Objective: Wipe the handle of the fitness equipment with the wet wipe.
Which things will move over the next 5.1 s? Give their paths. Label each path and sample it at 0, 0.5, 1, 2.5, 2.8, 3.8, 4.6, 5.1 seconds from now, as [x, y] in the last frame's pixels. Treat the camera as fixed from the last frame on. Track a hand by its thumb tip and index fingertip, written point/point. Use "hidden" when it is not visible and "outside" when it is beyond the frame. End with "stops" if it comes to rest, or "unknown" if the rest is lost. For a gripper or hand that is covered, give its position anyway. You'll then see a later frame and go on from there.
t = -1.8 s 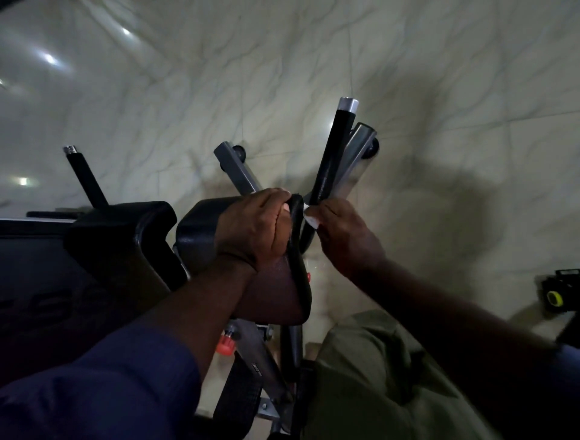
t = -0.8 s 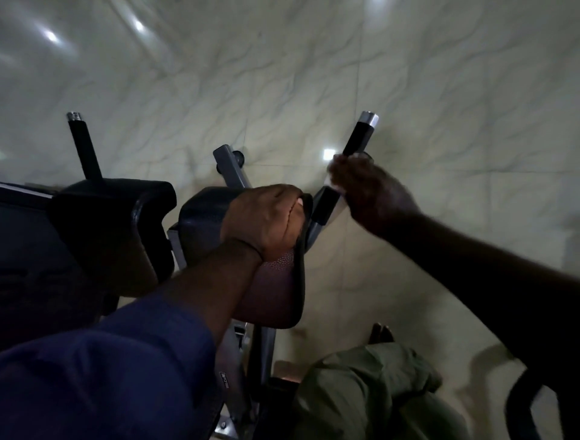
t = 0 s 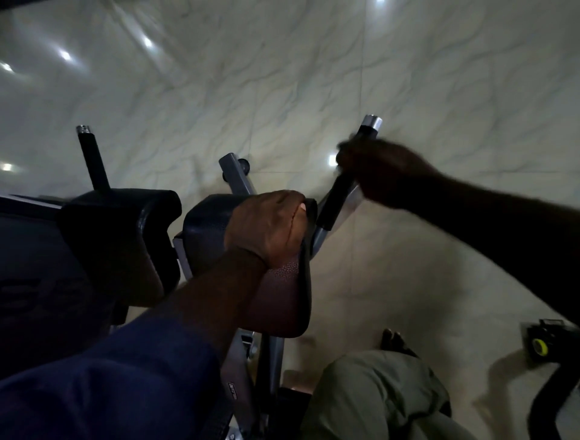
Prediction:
white wet wipe: hidden hidden [374, 154] [376, 97] [374, 115] outside outside [34, 15]
left hand: [299, 205]/[297, 206] [298, 207]/[296, 207] [298, 208]/[296, 207] [320, 192]/[307, 193] [377, 124]/[358, 144] outside outside [39, 25]/[13, 29]
right hand: [343, 173]/[333, 163] [370, 135]/[353, 129] [366, 155]/[366, 150] [385, 92]/[375, 95] [385, 117]/[363, 111] outside outside [39, 13]/[20, 27]

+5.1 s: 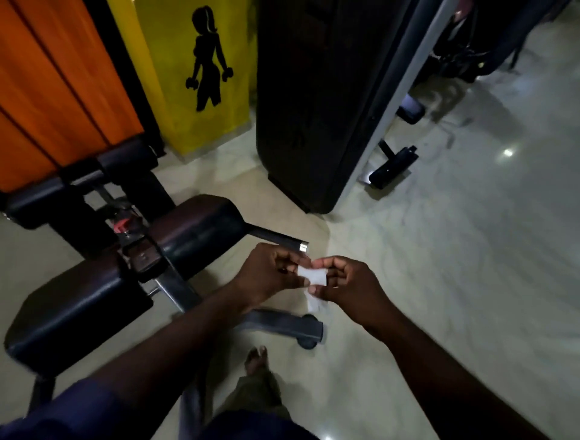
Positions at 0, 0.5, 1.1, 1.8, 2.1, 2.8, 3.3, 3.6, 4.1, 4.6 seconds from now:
white wet wipe: [314, 281] [278, 236] [263, 232] [263, 231] [259, 246] [255, 198] [251, 225] [278, 237] [274, 239] [256, 224]
left hand: [305, 279]/[305, 260] [273, 241]/[269, 230] [245, 208]/[235, 201] unknown
right hand: [309, 286]/[313, 265] [277, 235]/[276, 230] [260, 234]/[259, 221] [264, 231]/[273, 228] [249, 233]/[255, 226] [257, 208]/[259, 198] [261, 225]/[257, 229] [290, 234]/[278, 236] [288, 230]/[277, 232] [265, 216]/[259, 220]

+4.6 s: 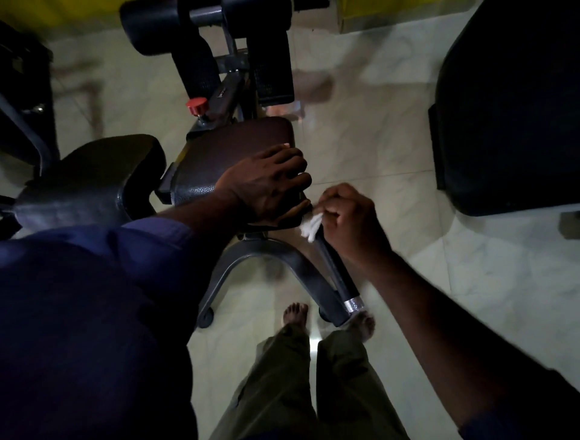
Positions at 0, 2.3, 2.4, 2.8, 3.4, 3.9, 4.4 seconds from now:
white wet wipe: [312, 226] [301, 238] [310, 246] [303, 229] [315, 219] [319, 272] [327, 290]
right hand: [332, 223]/[321, 223] [320, 225]/[313, 217] [323, 243]/[313, 241] [308, 217]/[304, 220] [320, 223]/[317, 221] [333, 280]/[320, 276] [349, 293]/[326, 291]

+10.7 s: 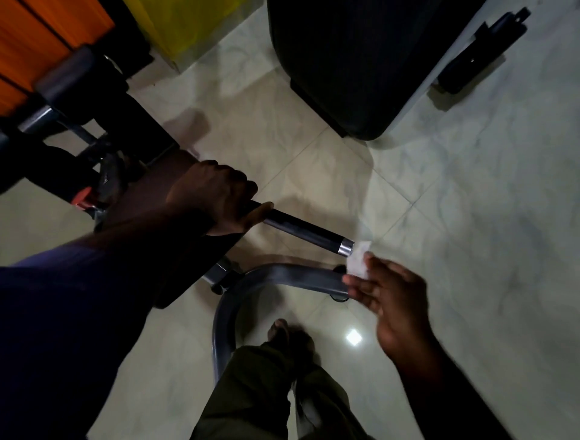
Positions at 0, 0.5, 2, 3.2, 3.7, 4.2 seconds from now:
white wet wipe: hidden [271, 232] [322, 225] [440, 276] outside outside

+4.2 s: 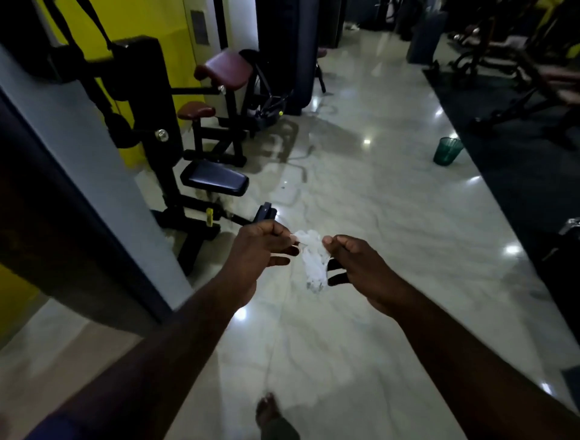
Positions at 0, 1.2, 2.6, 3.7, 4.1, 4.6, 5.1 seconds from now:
white wet wipe: [313, 259] [185, 126] [75, 125] [108, 137] [108, 136] [89, 126] [80, 127]
left hand: [295, 243]/[292, 243] [173, 128]/[171, 122] [60, 123]/[62, 123] [72, 123]/[75, 130] stops
right hand: [323, 238]/[321, 258] [191, 119]/[186, 110] [82, 122]/[80, 125] [101, 133]/[99, 141] [106, 133]/[102, 139] [97, 125]/[86, 128] [88, 131]/[84, 131]

